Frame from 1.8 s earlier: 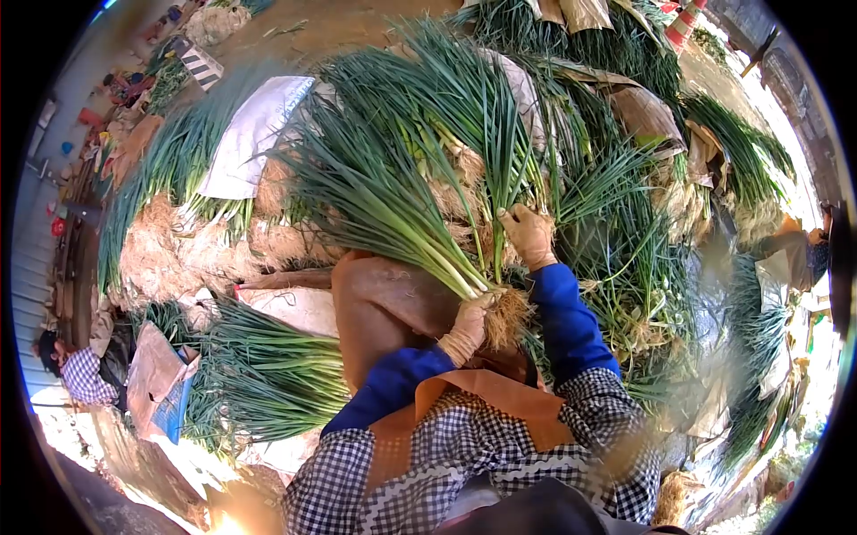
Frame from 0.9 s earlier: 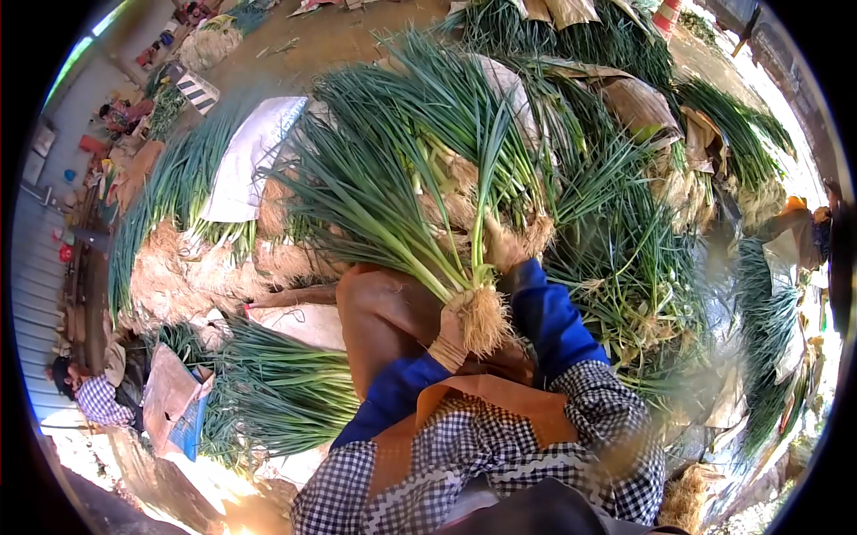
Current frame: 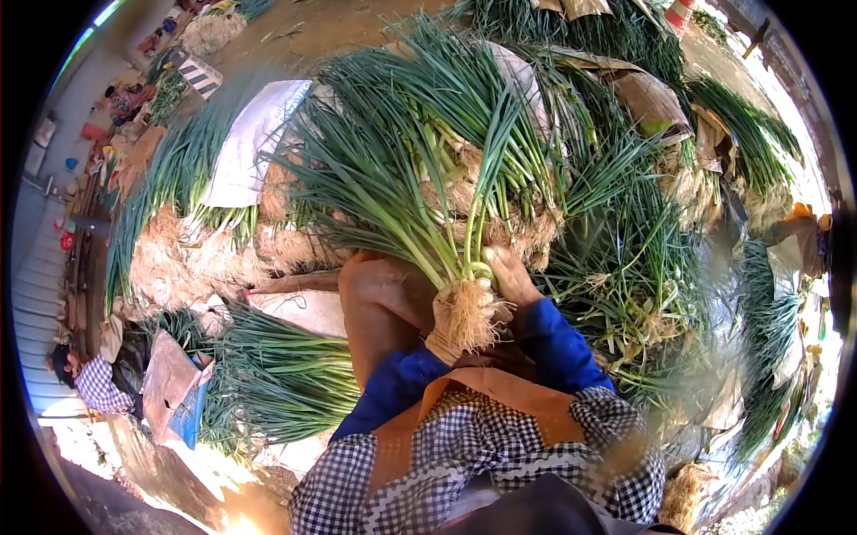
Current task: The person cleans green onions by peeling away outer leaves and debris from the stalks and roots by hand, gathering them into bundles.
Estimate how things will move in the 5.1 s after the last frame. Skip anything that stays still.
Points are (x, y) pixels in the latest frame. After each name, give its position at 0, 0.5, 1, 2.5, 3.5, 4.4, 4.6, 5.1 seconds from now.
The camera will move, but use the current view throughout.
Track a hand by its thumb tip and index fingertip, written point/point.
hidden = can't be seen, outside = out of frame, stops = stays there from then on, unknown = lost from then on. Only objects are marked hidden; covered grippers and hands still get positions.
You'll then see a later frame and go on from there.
left hand: (456, 283)/(475, 278) (472, 283)/(482, 278) (488, 288)/(498, 286) (510, 291)/(513, 280) (501, 304)/(506, 279) (501, 307)/(501, 266) (503, 313)/(510, 282) (502, 314)/(511, 284)
right hand: (489, 255)/(484, 262) (493, 283)/(507, 284) (528, 269)/(527, 282) (610, 278)/(616, 272) (595, 306)/(598, 309) (588, 284)/(587, 273) (503, 286)/(497, 266) (648, 278)/(643, 279)

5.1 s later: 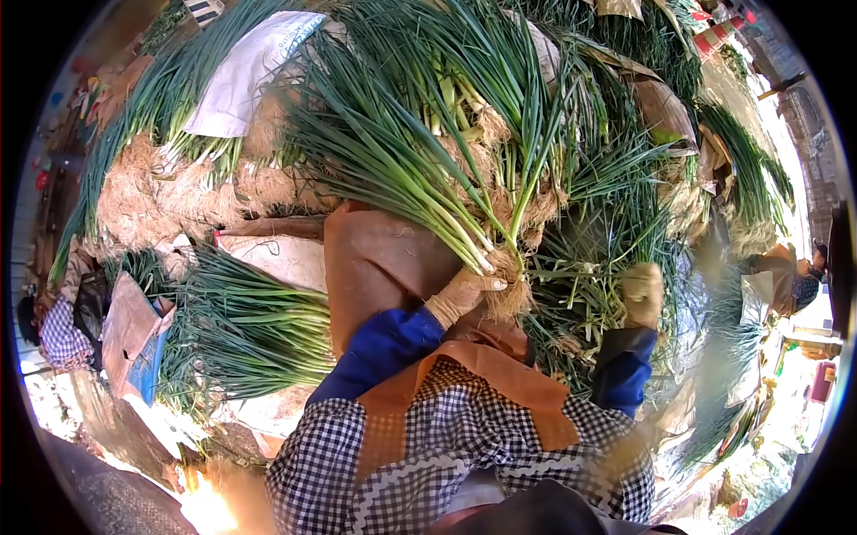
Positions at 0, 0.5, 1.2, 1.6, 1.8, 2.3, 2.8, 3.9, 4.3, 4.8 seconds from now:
thick bunch of green onions: (418, 190) (423, 191) (430, 184) (427, 183) (428, 184) (417, 197) (402, 202) (412, 178) (410, 185) (406, 187)
left hand: (504, 287)/(515, 257) (484, 245)/(500, 245) (489, 242)/(499, 242) (487, 246)/(496, 243) (490, 272)/(498, 265) (411, 257)/(457, 236) (359, 284)/(386, 276) (338, 263)/(357, 257) (336, 272)/(363, 268) (313, 269)/(359, 258)
right hand: (650, 278)/(645, 278) (526, 268)/(530, 241) (526, 317)/(525, 313) (577, 261)/(580, 243) (495, 240)/(497, 209) (528, 181)/(502, 176) (559, 187)/(551, 197) (504, 204)/(491, 194) (555, 161)/(535, 164) (408, 190)/(400, 200)

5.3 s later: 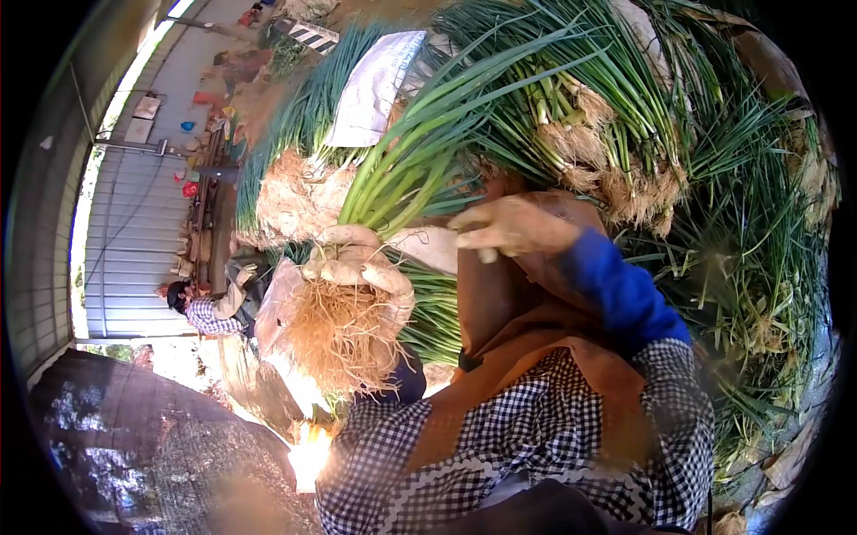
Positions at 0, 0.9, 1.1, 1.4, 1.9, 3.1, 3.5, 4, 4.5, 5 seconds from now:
thick bunch of green onions: (391, 181) (317, 241) (237, 289) (267, 328) (408, 324) hidden hidden hidden hidden hidden
small bunch of green onions: hidden hidden hidden hidden hidden (571, 158) (588, 163) (600, 172) (572, 153) (563, 155)
left hand: (333, 264)/(353, 240) (277, 301)/(293, 265) (257, 329)/(265, 292) (279, 348)/(282, 324) (472, 349)/(478, 348) (628, 260)/(637, 250) (633, 259)/(642, 251) (655, 257)/(664, 257) (600, 214)/(609, 219) (595, 239)/(606, 238)
right hand: (473, 240)/(469, 237) (520, 143)/(509, 155) (585, 142)/(578, 152) (627, 157)/(623, 168) (680, 209)/(674, 213) (615, 202)/(616, 202) (655, 189)/(650, 207) (655, 201)/(665, 220) (735, 292)/(740, 301) (583, 188)/(590, 194)

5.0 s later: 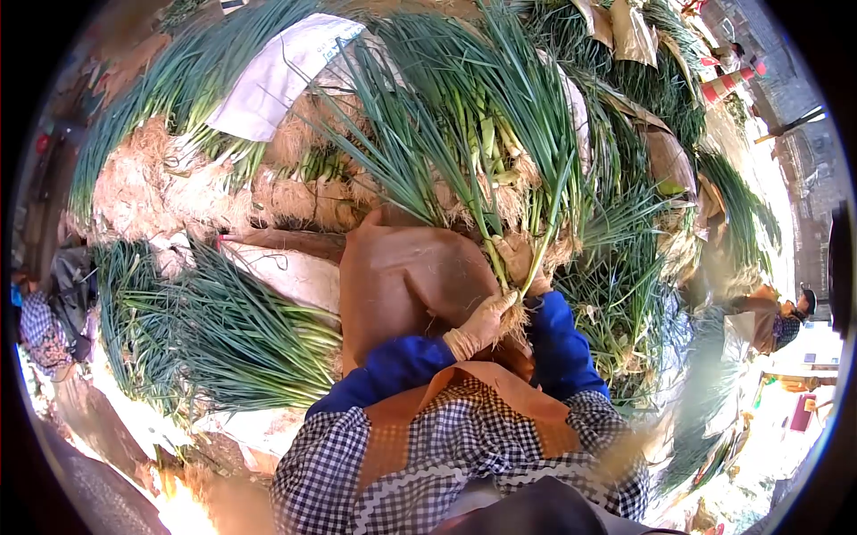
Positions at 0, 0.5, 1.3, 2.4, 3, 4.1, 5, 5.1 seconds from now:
small bunch of green onions: (495, 214) (520, 244) (507, 231) (497, 220) (498, 222) (498, 219) (419, 130) (444, 160)
left hand: (514, 294)/(523, 294) (537, 326)/(548, 318) (517, 304)/(521, 320) (492, 285)/(504, 279) (503, 290)/(506, 287) (503, 297)/(495, 291) (439, 252)/(437, 259) (478, 244)/(478, 244)
right hand: (499, 244)/(499, 249) (601, 276)/(583, 282) (515, 247)/(505, 264) (510, 288)/(512, 273) (556, 243)/(560, 222) (522, 302)/(523, 303) (589, 246)/(594, 254) (547, 244)/(556, 250)

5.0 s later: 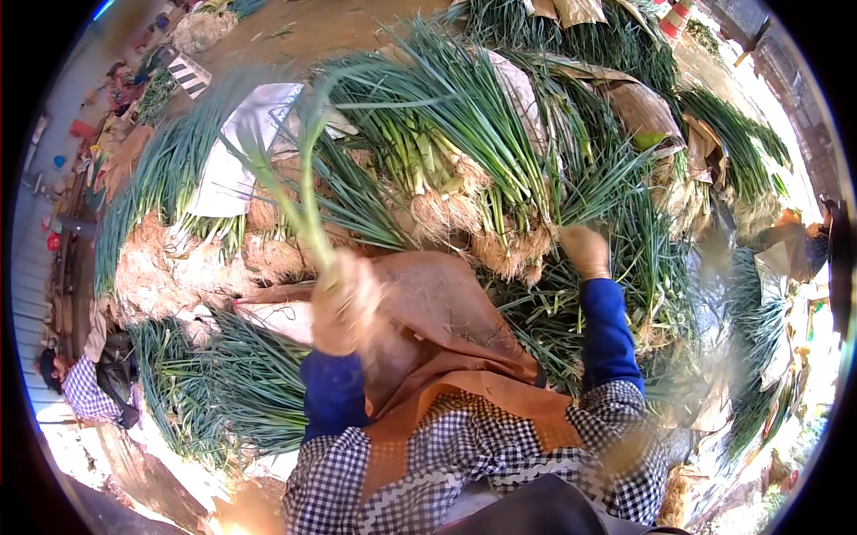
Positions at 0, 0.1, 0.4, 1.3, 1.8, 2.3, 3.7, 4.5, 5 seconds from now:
small bunch of green onions: (297, 187) (349, 197) (359, 210) (430, 253) (428, 259) (423, 255) (407, 235) (446, 252) (449, 244)
left hand: (344, 281)/(347, 287) (404, 262)/(405, 262) (413, 268)/(417, 275) (500, 308)/(510, 306) (494, 314)/(506, 313) (491, 309)/(496, 314) (424, 308)/(426, 326) (519, 307)/(519, 299) (506, 299)/(512, 294)
right hand: (562, 228)/(572, 234) (513, 239)/(529, 241) (532, 231)/(528, 242) (517, 259)/(507, 265) (507, 268)/(499, 265) (547, 277)/(550, 276) (567, 214)/(572, 221) (522, 277)/(515, 280) (526, 223)/(517, 222)

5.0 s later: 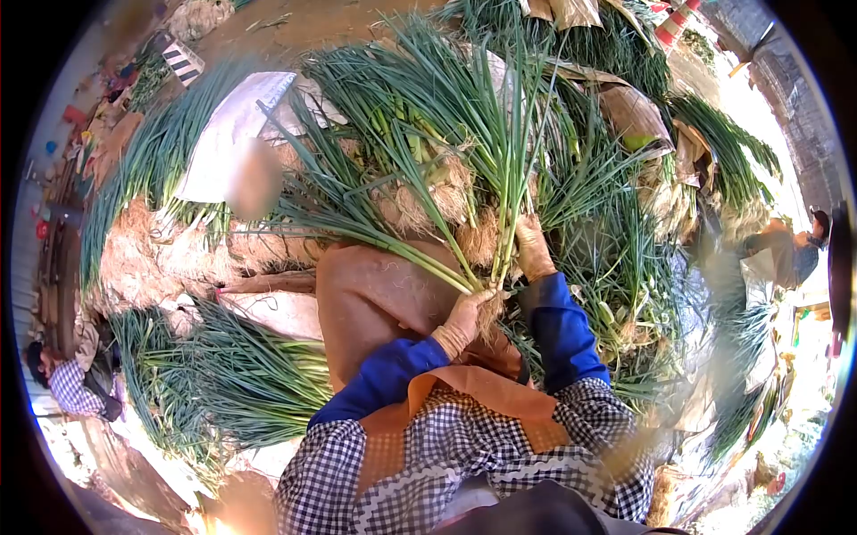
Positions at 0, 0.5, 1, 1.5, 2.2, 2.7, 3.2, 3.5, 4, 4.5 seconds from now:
small bunch of green onions: (435, 234) (432, 233) (433, 235) (434, 234) (436, 236) (438, 237) (391, 198) (430, 233) (436, 234) (438, 227)
single thin green onion: hidden hidden hidden hidden hidden hidden (514, 142) (502, 187) (532, 223) (630, 252)
left hand: (491, 292)/(497, 286) (477, 281)/(486, 279) (474, 277)/(482, 280) (479, 279)/(490, 277) (480, 277)/(491, 281) (486, 298)/(493, 284) (448, 252)/(456, 244) (498, 291)/(501, 291) (503, 291)/(508, 281) (499, 284)/(500, 279)
right hand: (513, 215)/(504, 215) (547, 290)/(548, 303) (487, 259)/(489, 268) (520, 282)/(516, 271) (522, 280)/(521, 286) (497, 269)/(499, 261) (542, 184)/(538, 192) (509, 258)/(512, 262) (528, 293)/(533, 300) (629, 304)/(625, 308)

